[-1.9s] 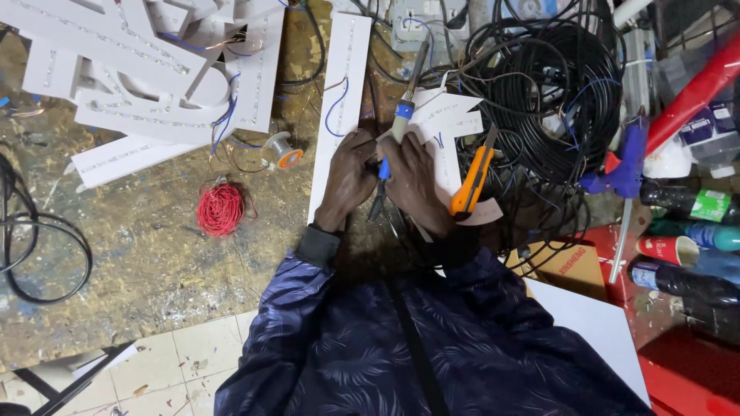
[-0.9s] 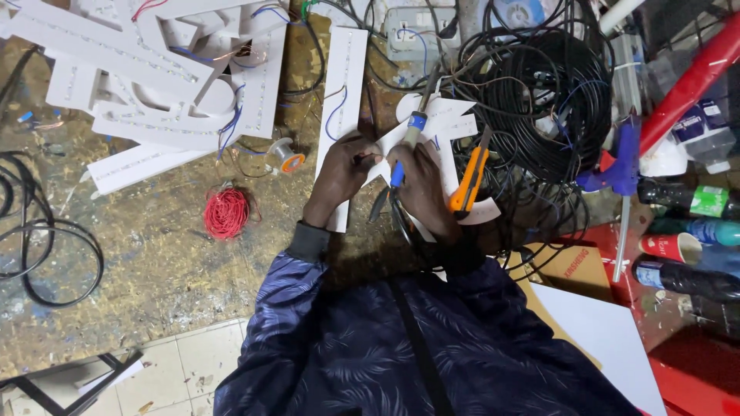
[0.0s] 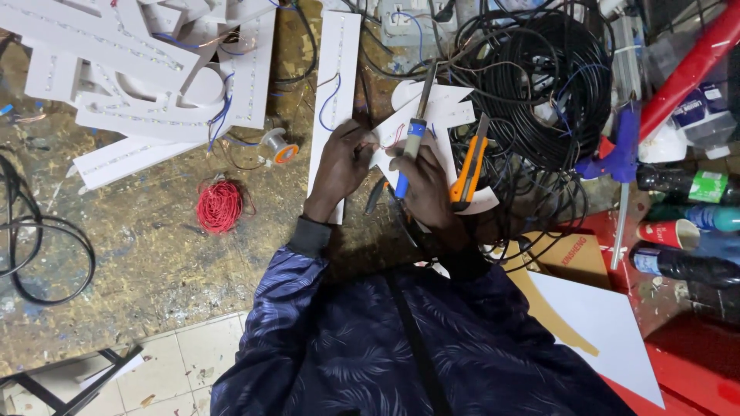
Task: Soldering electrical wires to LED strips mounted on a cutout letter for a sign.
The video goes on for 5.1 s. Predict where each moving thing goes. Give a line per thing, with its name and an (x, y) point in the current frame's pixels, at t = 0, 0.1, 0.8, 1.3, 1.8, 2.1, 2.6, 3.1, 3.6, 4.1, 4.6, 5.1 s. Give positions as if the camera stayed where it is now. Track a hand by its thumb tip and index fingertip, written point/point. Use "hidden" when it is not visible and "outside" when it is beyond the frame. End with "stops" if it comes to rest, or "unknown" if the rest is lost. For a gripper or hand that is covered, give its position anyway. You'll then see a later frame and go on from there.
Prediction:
blue and grey soldering iron: (416, 129) (414, 129) (448, 135) (424, 167) (425, 194) (421, 197) (421, 197) (419, 195) (420, 197) (428, 184) (453, 159) (481, 144)
right hand: (397, 168)/(391, 169) (396, 169)/(390, 170) (416, 174)/(412, 152) (417, 202)/(431, 178) (430, 218)/(432, 206) (426, 221)/(427, 207) (426, 221)/(428, 206) (426, 217)/(426, 204) (424, 219)/(425, 204) (424, 211)/(428, 203) (436, 192)/(434, 183) (443, 174)/(449, 165)

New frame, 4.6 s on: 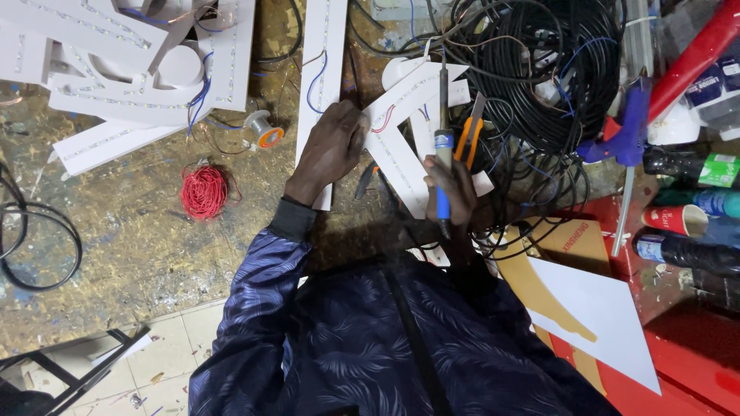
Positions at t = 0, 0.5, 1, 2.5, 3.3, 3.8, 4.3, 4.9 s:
blue and grey soldering iron: (444, 140) (473, 123) (500, 125) (392, 115) (341, 98) (360, 99) stops
orange utility knife: (469, 139) (469, 139) (469, 139) (424, 160) (415, 139) (424, 151) (418, 153) (417, 149)
left hand: (361, 131)/(362, 129) (362, 131)/(364, 127) (363, 129)/(365, 127) (384, 146)/(406, 149) (354, 134)/(348, 121) (361, 129)/(358, 128) (364, 132)/(361, 132) (367, 135)/(362, 134)
right hand: (426, 175)/(424, 165) (433, 156)/(439, 146) (450, 155)/(462, 140) (386, 191)/(367, 140) (405, 154)/(407, 119) (413, 171)/(418, 140) (413, 170)/(409, 143) (412, 165)/(406, 137)

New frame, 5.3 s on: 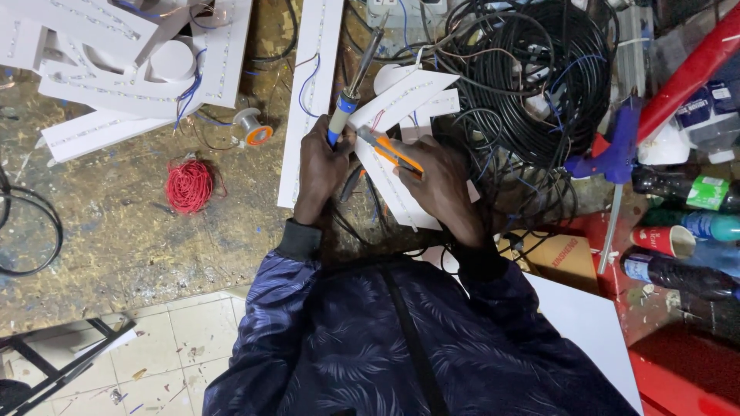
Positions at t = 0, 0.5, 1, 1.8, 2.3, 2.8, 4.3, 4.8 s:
blue and grey soldering iron: (346, 104) (343, 104) (342, 102) (330, 96) (319, 88) (346, 102) (284, 117) (296, 132)
orange utility knife: (397, 155) (393, 156) (390, 158) (395, 160) (403, 154) (398, 157) (359, 194) (357, 207)
left hand: (350, 138)/(346, 137) (351, 135)/(347, 134) (350, 135)/(348, 134) (345, 130)/(342, 133) (336, 129)/(331, 129) (343, 126)/(338, 128) (319, 152)/(307, 153) (329, 165)/(315, 170)
right hand: (395, 170)/(388, 142) (388, 175)/(387, 147) (385, 174)/(386, 146) (390, 176)/(391, 146) (387, 169)/(403, 134) (387, 172)/(402, 142) (365, 166)/(355, 156) (368, 173)/(387, 126)

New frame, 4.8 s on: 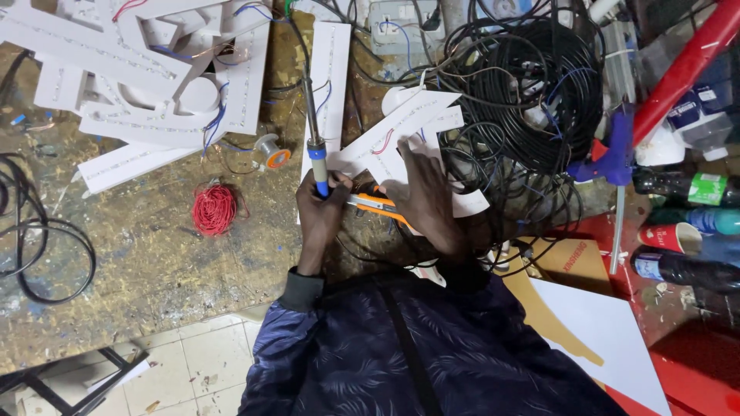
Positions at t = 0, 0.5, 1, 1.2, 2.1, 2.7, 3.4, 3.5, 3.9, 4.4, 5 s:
blue and grey soldering iron: (317, 151) (273, 146) (235, 142) (170, 144) (219, 143) (304, 141) (391, 142) (408, 124) (479, 117) (478, 111) (367, 152)
orange utility knife: (377, 206) (377, 206) (377, 206) (377, 206) (377, 206) (377, 206) (377, 206) (377, 206) (377, 206) (377, 206) (388, 227)
white cutout letter K with LED strips: (372, 146) (373, 134) (358, 96) (321, 60) outside stops
white cutout letter t with LED strip: (429, 146) (429, 146) (429, 146) (429, 146) (429, 146) (429, 146) (429, 146) (429, 146) (431, 151) (425, 144) (281, 222)
left hand: (348, 180)/(335, 186) (313, 172)/(298, 179) (284, 162)/(269, 172) (234, 153)/(217, 170) (280, 168)/(257, 176) (357, 167)/(335, 174) (420, 167)/(409, 170) (432, 169)/(421, 164) (413, 142)/(415, 109) (403, 137)/(405, 103) (254, 233)/(228, 214)
right hand: (384, 186)/(400, 142) (380, 180)/(421, 116) (380, 147)/(437, 101) (329, 124)/(387, 71) (311, 129)/(304, 119) (363, 180)/(359, 171) (404, 221)/(395, 200) (413, 205)/(408, 181) (438, 178)/(440, 171) (444, 176)/(446, 167) (336, 224)/(336, 217)

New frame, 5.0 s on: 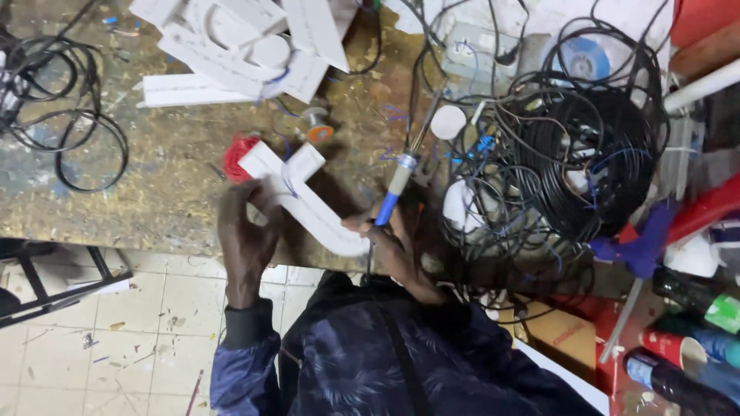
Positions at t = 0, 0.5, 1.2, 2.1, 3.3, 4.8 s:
blue and grey soldering iron: (406, 164) (412, 175) (356, 151) (350, 108) (397, 129) (422, 133)
white cutout letter t with LED strip: (305, 206) (329, 229) (338, 223) stops
left hand: (277, 208)/(260, 182) (302, 216)/(292, 189) (278, 207)/(281, 195) (288, 165)/(286, 161) (360, 109)/(353, 94) (303, 184)/(303, 173)
right hand: (355, 223)/(358, 218) (372, 219)/(381, 209) (304, 209)/(315, 205) (313, 176)/(326, 168) (416, 212)/(399, 164) (430, 188)/(439, 162)

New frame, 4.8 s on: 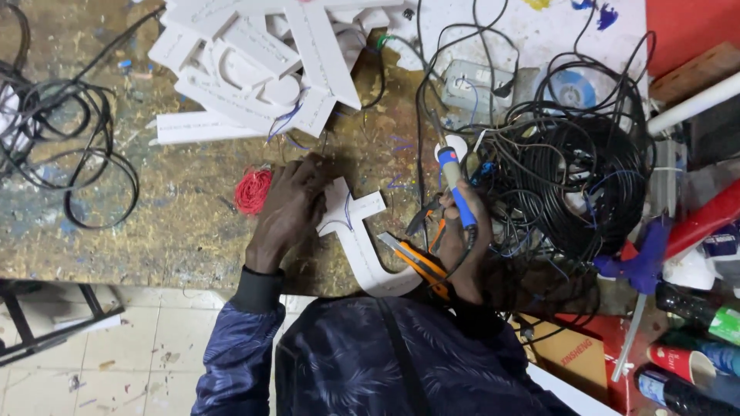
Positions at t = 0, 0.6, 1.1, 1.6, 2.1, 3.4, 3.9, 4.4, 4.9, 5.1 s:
blue and grey soldering iron: (446, 157) (403, 158) (420, 163) (413, 175) (417, 174) (410, 174) (414, 192) (407, 195) stops
left hand: (326, 202)/(326, 192) (322, 228)/(324, 211) (325, 226)/(334, 214) (353, 212)/(356, 203) (357, 213)/(365, 206) (348, 219)/(356, 205) (333, 228)/(336, 217) (343, 234)/(343, 222) (335, 225)/(334, 220) (333, 214)/(333, 210)
right hand: (453, 209)/(462, 185) (416, 207)/(420, 185) (440, 206)/(443, 183) (441, 211)/(437, 192) (443, 210)/(440, 193) (434, 212)/(435, 189) (463, 213)/(449, 195) (462, 206)/(445, 195) (462, 205)/(444, 195) (469, 207)/(449, 195)

